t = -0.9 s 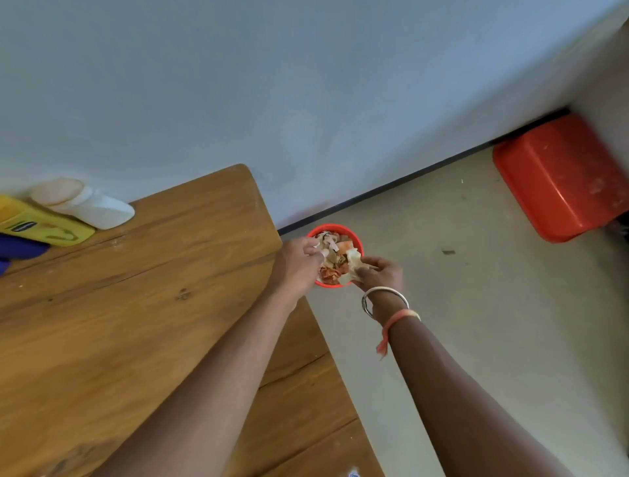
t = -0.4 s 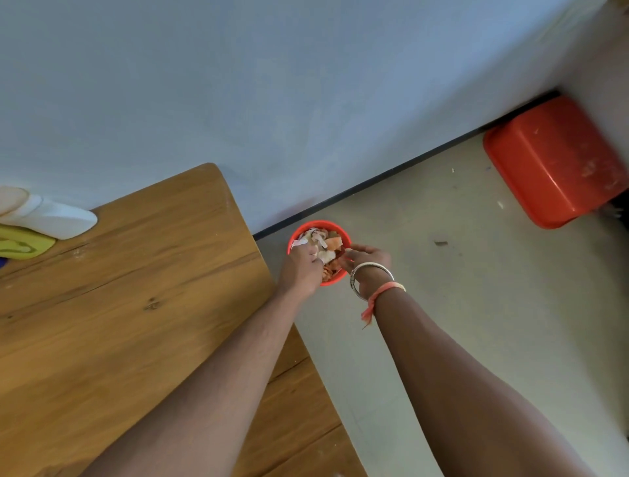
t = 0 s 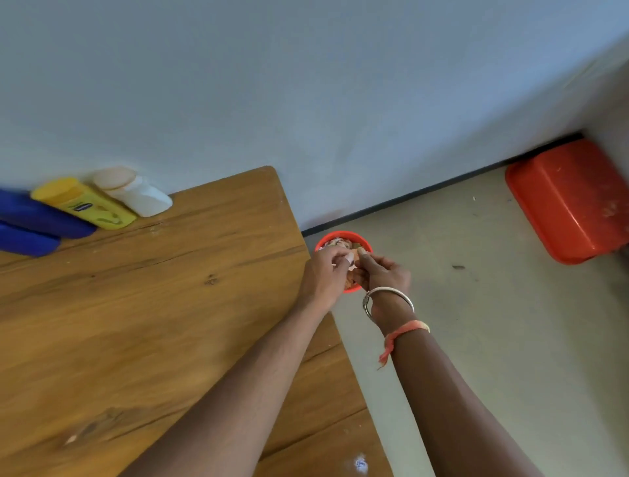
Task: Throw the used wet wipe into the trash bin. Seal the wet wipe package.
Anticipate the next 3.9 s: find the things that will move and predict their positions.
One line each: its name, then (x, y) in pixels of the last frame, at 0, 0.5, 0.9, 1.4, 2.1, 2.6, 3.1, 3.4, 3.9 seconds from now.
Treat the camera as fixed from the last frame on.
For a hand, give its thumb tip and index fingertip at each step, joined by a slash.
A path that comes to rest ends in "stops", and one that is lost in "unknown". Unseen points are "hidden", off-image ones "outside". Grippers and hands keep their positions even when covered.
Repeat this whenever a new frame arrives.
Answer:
left hand: (348, 254)/(351, 252) (49, 356)/(64, 361) outside outside outside outside outside outside outside
right hand: (359, 256)/(358, 261) (80, 353)/(70, 362) outside outside outside outside outside outside outside

